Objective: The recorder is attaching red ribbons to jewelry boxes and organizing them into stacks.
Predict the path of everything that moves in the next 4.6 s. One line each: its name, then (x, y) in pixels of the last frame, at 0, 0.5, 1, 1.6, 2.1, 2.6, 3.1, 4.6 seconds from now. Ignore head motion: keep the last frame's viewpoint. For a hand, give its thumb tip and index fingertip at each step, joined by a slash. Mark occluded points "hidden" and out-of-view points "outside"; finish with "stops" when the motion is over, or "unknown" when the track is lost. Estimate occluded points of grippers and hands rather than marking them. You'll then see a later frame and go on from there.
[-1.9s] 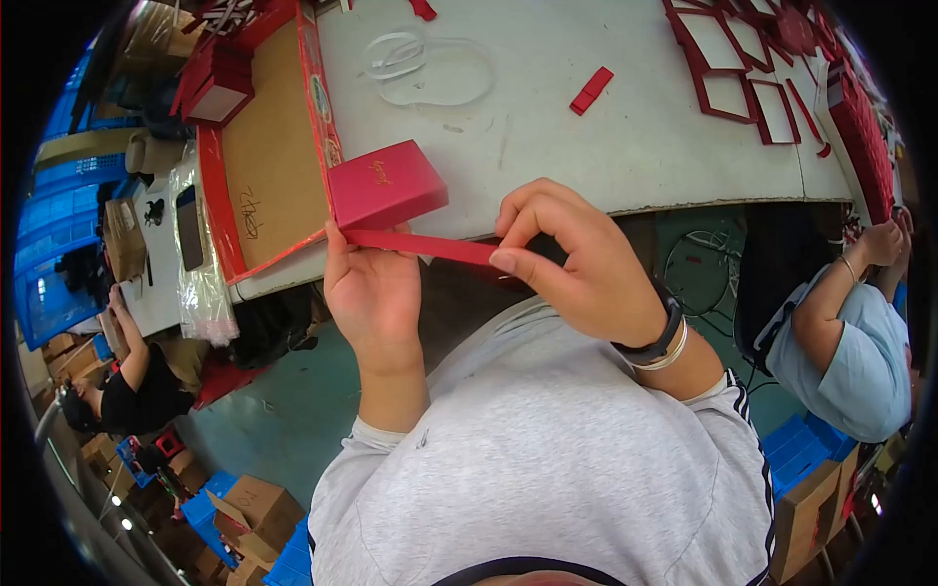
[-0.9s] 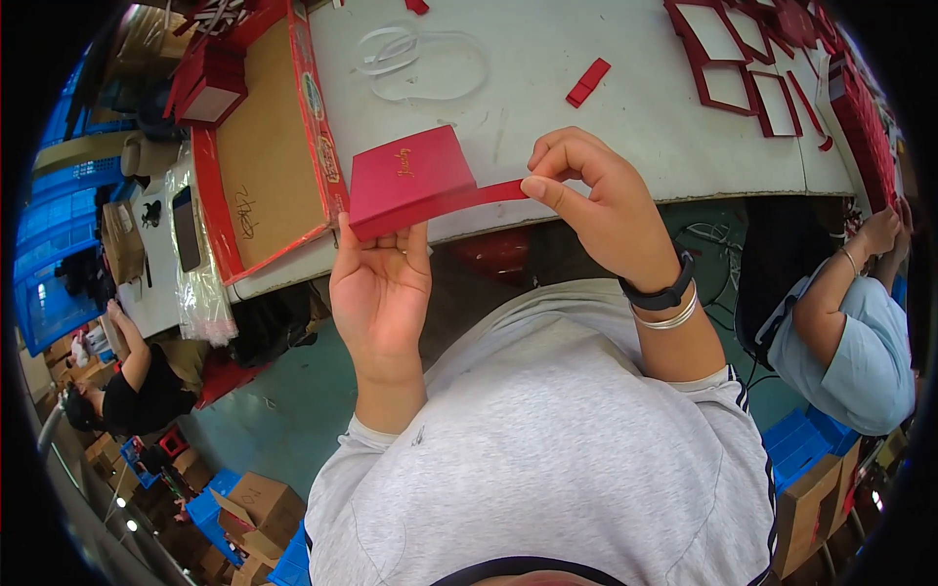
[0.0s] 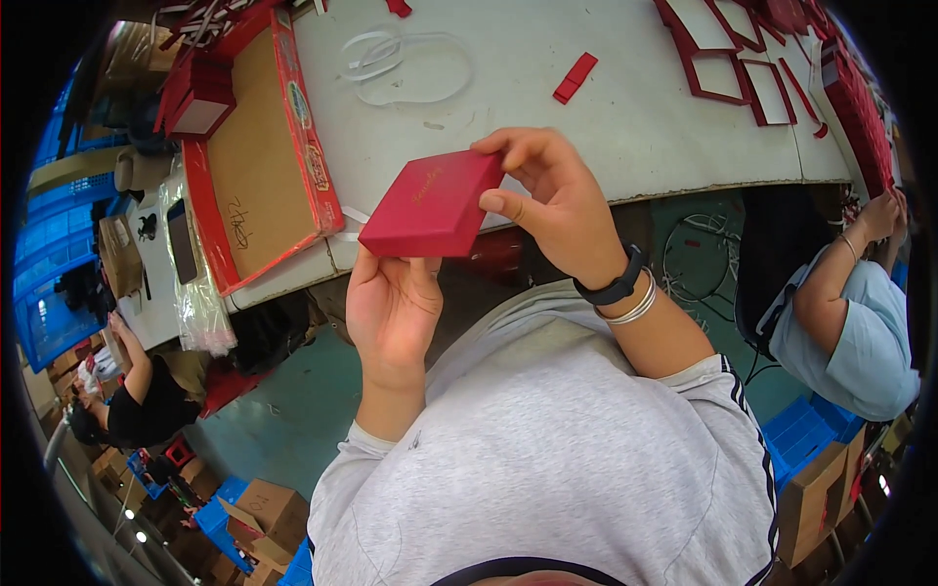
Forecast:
red jewelry box lid: (432, 204) (436, 218) (334, 357) (250, 425) (167, 150) (186, 133) (193, 129) (192, 124)
red ribbon strip: (457, 239) (468, 229) (469, 303) (417, 347) hidden hidden hidden hidden
left hand: (368, 233)/(395, 200) (399, 238)/(426, 206) (362, 264)/(391, 228) (303, 297)/(316, 288) (286, 354)/(293, 345) (243, 348)/(251, 338) (233, 311)/(240, 300) (241, 125)/(238, 135)
right hand: (486, 202)/(499, 162) (446, 267)/(466, 130) (480, 322)/(409, 236) (409, 310)/(354, 295) (226, 97)/(225, 82) (232, 108)/(240, 86) (239, 121)/(248, 90) (250, 117)/(252, 74)

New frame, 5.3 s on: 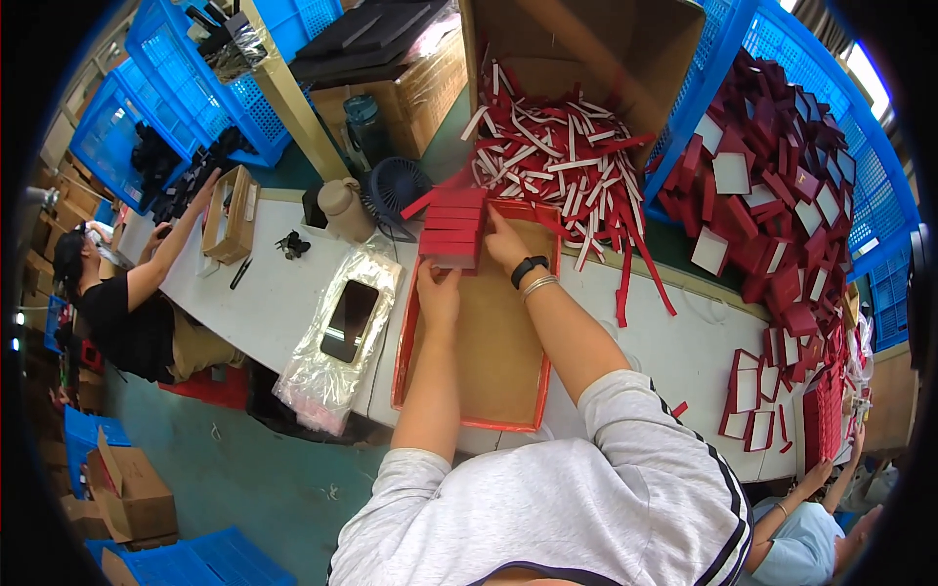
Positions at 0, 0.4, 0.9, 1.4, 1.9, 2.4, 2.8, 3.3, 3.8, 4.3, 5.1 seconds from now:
red jewelry box lid: hidden hidden (756, 224) (670, 381) (592, 418) (543, 431) (526, 411) (576, 392) (563, 394) (567, 415) (547, 411)
red ribbon strip: (652, 272) (652, 272) (652, 272) (652, 272) (652, 272) (653, 259) (649, 268) (645, 364) (620, 386) (646, 391) (622, 394)
left hand: (455, 270)/(435, 259) (443, 272)/(434, 274) (493, 314)/(485, 314) (596, 419)/(601, 401) (558, 406)/(582, 385) (536, 446)/(526, 417) (524, 436)/(536, 435) (587, 422)/(592, 408) (579, 424)/(578, 420) (579, 453)/(577, 447) (568, 445)/(568, 439)
right hand: (487, 237)/(489, 203) (503, 237)/(509, 203) (749, 233)/(753, 217) (684, 382)/(693, 378) (608, 441)/(614, 426) (662, 296)/(668, 285) (657, 302)/(663, 297) (651, 393)/(642, 394) (618, 418)/(621, 402) (594, 446)/(597, 438) (591, 445)/(596, 435)

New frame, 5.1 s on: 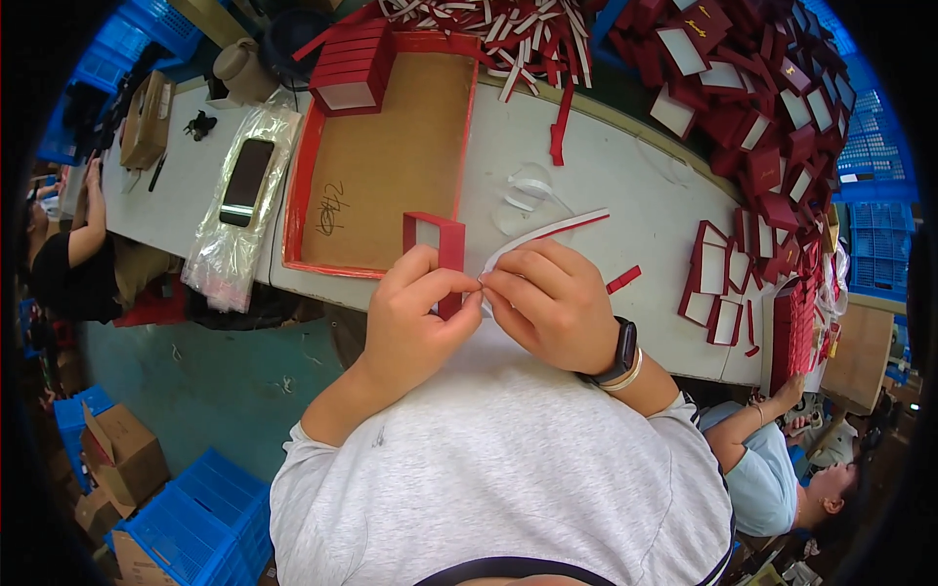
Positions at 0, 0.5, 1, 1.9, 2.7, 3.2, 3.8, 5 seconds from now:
red jewelry box lid: (435, 249) (393, 246) (218, 160) outside (429, 167) (418, 190) (391, 208) (297, 185)
red ribbon strip: (542, 233) (503, 276) (402, 295) (523, 84) (526, 291) (468, 244) (463, 271) (430, 224)
left hand: (467, 297)/(466, 287) (422, 290)/(417, 281) (269, 200)/(250, 189) (488, 15)/outside (383, 185)/(405, 151) (377, 230)/(396, 183) (426, 254)/(393, 206) (290, 212)/(275, 187)
right hand: (497, 296)/(501, 282) (586, 277)/(591, 277) (576, 453)/(573, 452) (682, 123)/(628, 85) (529, 310)/(536, 303) (473, 254)/(489, 249) (462, 253)/(481, 253) (517, 242)/(534, 246)

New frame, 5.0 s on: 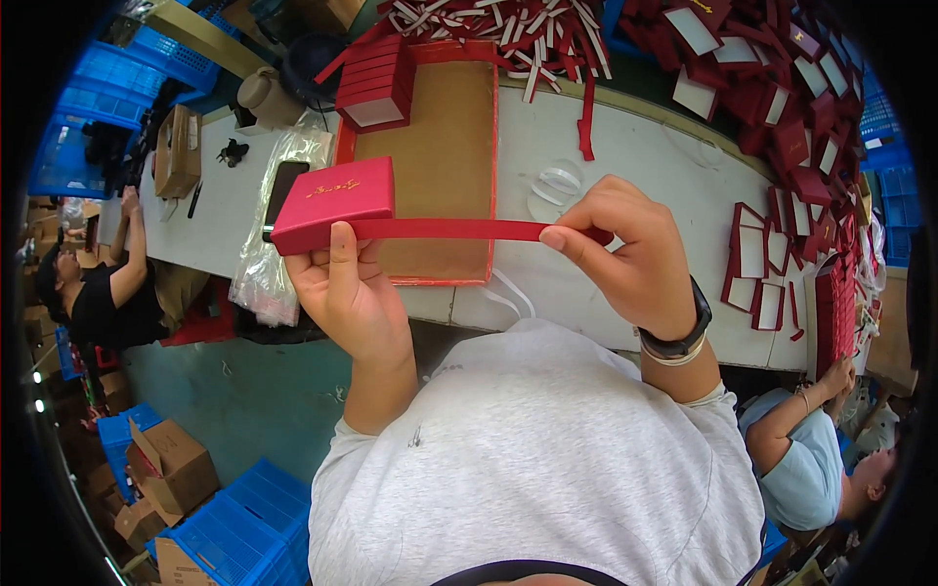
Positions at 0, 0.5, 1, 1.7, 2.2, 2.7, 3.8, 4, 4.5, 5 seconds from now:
red jewelry box lid: (334, 204) (368, 206) (428, 205) (429, 206) (444, 225) (426, 203) (265, 229) (249, 233) (326, 207) (333, 216)
red ribbon strip: (462, 230) (459, 214) (464, 208) (464, 212) (461, 244) (432, 271) (462, 257) (408, 236) (425, 285) (433, 249)
left hand: (330, 229)/(314, 207) (360, 234)/(344, 207) (381, 216)/(392, 197) (363, 225)/(383, 200) (354, 228)/(377, 211) (340, 256)/(375, 195) (306, 306)/(250, 254) (266, 307)/(223, 260) (345, 314)/(303, 240) (339, 297)/(306, 238)
right hand: (549, 240)/(566, 243) (529, 188)/(536, 190) (505, 185)/(509, 193) (511, 187)/(512, 194) (524, 221)/(509, 222) (492, 280)/(497, 266) (566, 251)/(556, 234) (596, 239)/(592, 234) (473, 342)/(468, 240) (518, 224)/(516, 215)

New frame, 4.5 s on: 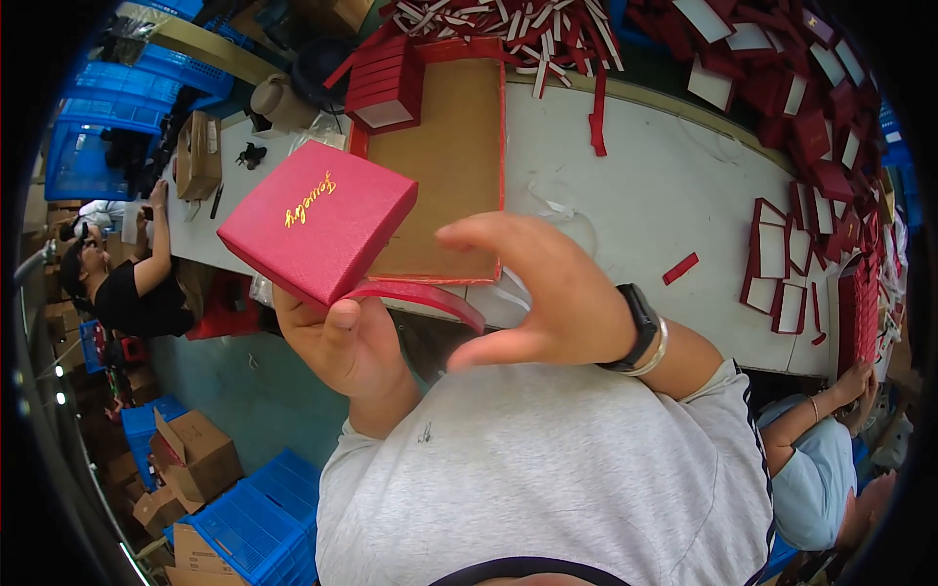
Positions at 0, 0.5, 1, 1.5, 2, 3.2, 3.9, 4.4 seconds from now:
red jewelry box lid: (318, 220) (328, 226) (375, 221) (371, 229) (417, 238) (414, 224) (376, 237) (400, 234)
red ribbon strip: (415, 292) (426, 254) (450, 223) (450, 226) (485, 275) (474, 249) (463, 242) (460, 231)
left hand: (337, 320)/(300, 250) (334, 303)/(305, 247) (345, 288)/(335, 228) (331, 299)/(323, 237) (313, 296)/(353, 241) (443, 252)/(401, 222) (406, 260)/(375, 240) (400, 258)/(381, 224)
right hand: (464, 345)/(458, 246) (514, 227)/(515, 217) (526, 193)/(527, 188) (519, 196)/(520, 191) (509, 210)/(502, 213) (495, 265)/(481, 241) (528, 223)/(524, 221) (512, 203)/(509, 202)

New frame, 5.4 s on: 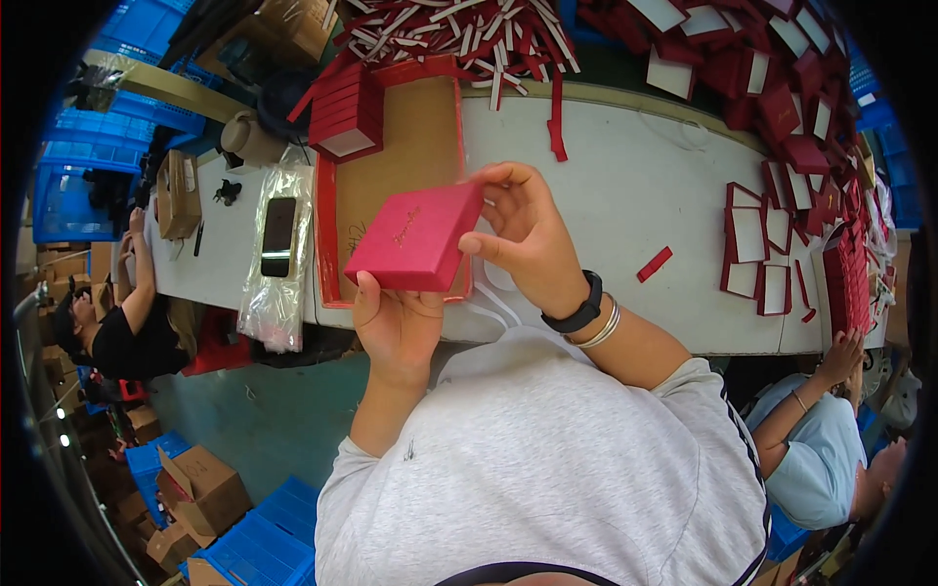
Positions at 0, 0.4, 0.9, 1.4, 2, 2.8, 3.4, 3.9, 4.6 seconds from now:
red jewelry box lid: (416, 237) (418, 257) (376, 247) (345, 150) stops
red ribbon strip: (451, 261) (466, 278) (431, 241) hidden hidden hidden hidden hidden hidden
red jewelry box lid: hidden hidden hidden hidden hidden (659, 24) (515, 122) (513, 229) (403, 283)
left hand: (348, 276)/(379, 233) (362, 309)/(410, 225) (362, 284)/(391, 255) (335, 336)/(347, 334) (337, 332)/(346, 330) (344, 323)/(352, 324) (424, 294)/(429, 295) (384, 288)/(399, 287) (388, 316)/(392, 262)
right hand: (464, 244)/(484, 165) (483, 249)/(478, 182) (456, 215)/(421, 200) (385, 142)/(383, 124) (365, 143)/(381, 122) (652, 47)/(663, 31) (562, 130)/(579, 104) (545, 161)/(522, 180) (473, 111)/(482, 109)

